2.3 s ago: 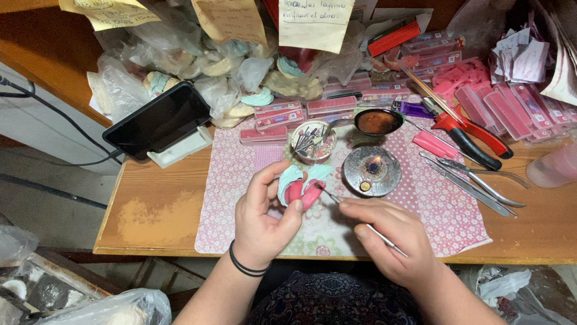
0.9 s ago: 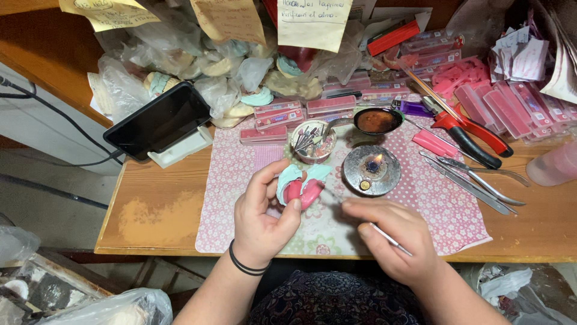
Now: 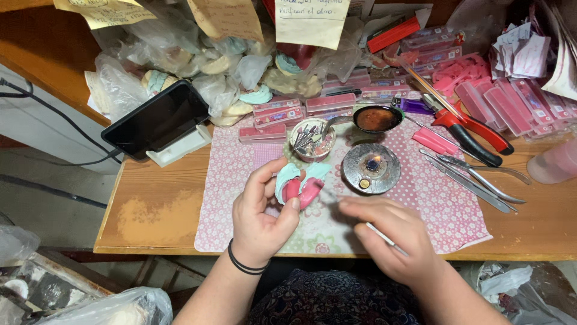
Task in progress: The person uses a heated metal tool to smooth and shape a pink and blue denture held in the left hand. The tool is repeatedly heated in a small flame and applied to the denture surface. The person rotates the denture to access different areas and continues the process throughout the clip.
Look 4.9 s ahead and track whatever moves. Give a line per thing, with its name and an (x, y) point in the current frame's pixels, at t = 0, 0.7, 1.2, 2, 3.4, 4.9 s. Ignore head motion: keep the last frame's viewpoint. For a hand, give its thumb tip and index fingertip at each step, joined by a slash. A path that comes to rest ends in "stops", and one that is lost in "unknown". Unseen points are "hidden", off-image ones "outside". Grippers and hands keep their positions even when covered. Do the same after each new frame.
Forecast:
thin metal wax spatula: (362, 219) (351, 231) (349, 230) (354, 219) (359, 222) (360, 222)
right hand: (357, 229)/(343, 209) (347, 240)/(332, 221) (349, 244)/(330, 221) (352, 231)/(337, 207) (357, 232)/(341, 210) (354, 230)/(339, 205)

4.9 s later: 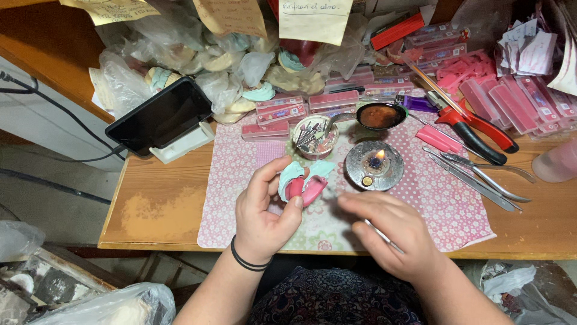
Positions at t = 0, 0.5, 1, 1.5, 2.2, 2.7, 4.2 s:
thin metal wax spatula: (363, 219) (352, 228) (376, 221) (445, 152) (447, 171) (438, 180) (440, 184)
left hand: (298, 196)/(287, 163) (297, 193)/(283, 160) (295, 194)/(280, 159) (292, 191)/(277, 156) (277, 190)/(267, 157) (277, 191)/(266, 159) (287, 191)/(290, 156)
right hand: (357, 227)/(342, 203) (349, 239)/(333, 218) (373, 233)/(357, 207) (439, 155)/(430, 140) (444, 204)/(444, 167) (449, 187)/(437, 179) (330, 199)/(336, 173)

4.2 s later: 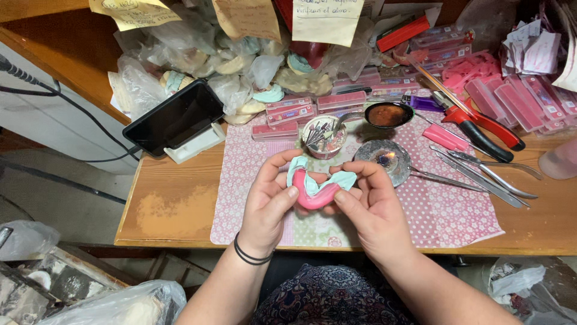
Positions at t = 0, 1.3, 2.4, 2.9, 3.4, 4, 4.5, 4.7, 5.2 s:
pink and blue denture: (316, 188) (313, 180) (312, 185) (306, 186) (303, 186) (307, 186) (312, 188) stops
flat-handled metal scalpel: (483, 182) (483, 182) (479, 180) (503, 170) (360, 215) (336, 207) (342, 205) (345, 204) (351, 204)
left hand: (297, 188)/(299, 155) (308, 192)/(309, 155) (314, 185)/(311, 155) (317, 191)/(312, 159) (308, 188)/(303, 161) (309, 187)/(308, 159) (310, 195)/(312, 161) stops
right hand: (339, 195)/(344, 171) (337, 206)/(336, 180) (512, 209)/(505, 197) (522, 196)/(518, 167) (359, 220)/(347, 193) (337, 212)/(346, 210) (339, 210)/(349, 209) stops

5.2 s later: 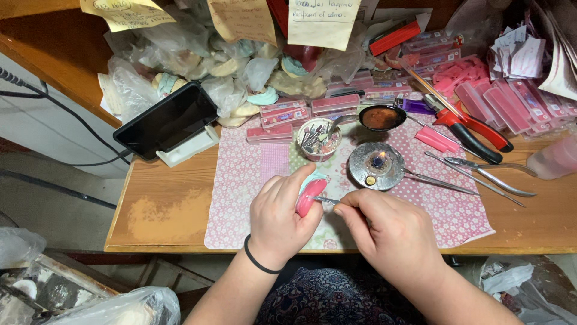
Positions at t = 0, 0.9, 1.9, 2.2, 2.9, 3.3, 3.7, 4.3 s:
flat-handled metal scalpel: (352, 206) (447, 151) (458, 132) (359, 211) (346, 209) (346, 205) (350, 203) (355, 200)
right hand: (340, 209)/(347, 210) (423, 152)/(424, 132) (461, 137)/(468, 124) (353, 216)/(358, 214) (331, 210)/(336, 209) (331, 206)/(338, 206) (333, 202)/(341, 203) (338, 198)/(345, 199)

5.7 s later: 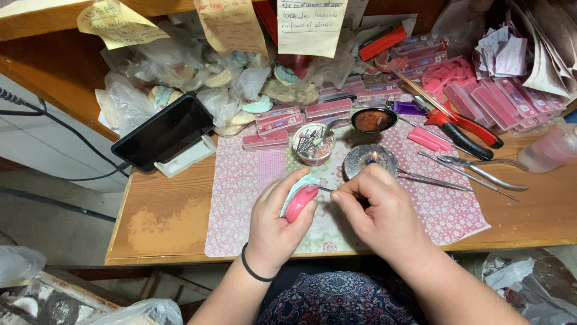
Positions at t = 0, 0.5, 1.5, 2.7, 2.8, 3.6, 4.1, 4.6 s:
pink and blue denture: (300, 198) (287, 192) (265, 186) (293, 189) (293, 188) (301, 191) (299, 193) (299, 196)
flat-handled metal scalpel: (355, 196) (397, 170) (430, 88) (348, 197) (352, 196) (355, 196) (355, 195) (347, 200)
left hand: (313, 201)/(306, 168) (301, 193)/(297, 166) (270, 182)/(269, 158) (278, 191)/(284, 160) (283, 200)/(279, 161) (283, 202)/(278, 161) (281, 201)/(277, 164) (282, 207)/(278, 163)
right hand: (337, 191)/(344, 197) (377, 173)/(381, 166) (403, 91)/(400, 89) (315, 210)/(346, 214) (316, 206)/(347, 215) (320, 198)/(349, 211) (320, 197)/(346, 210) (313, 196)/(343, 202)

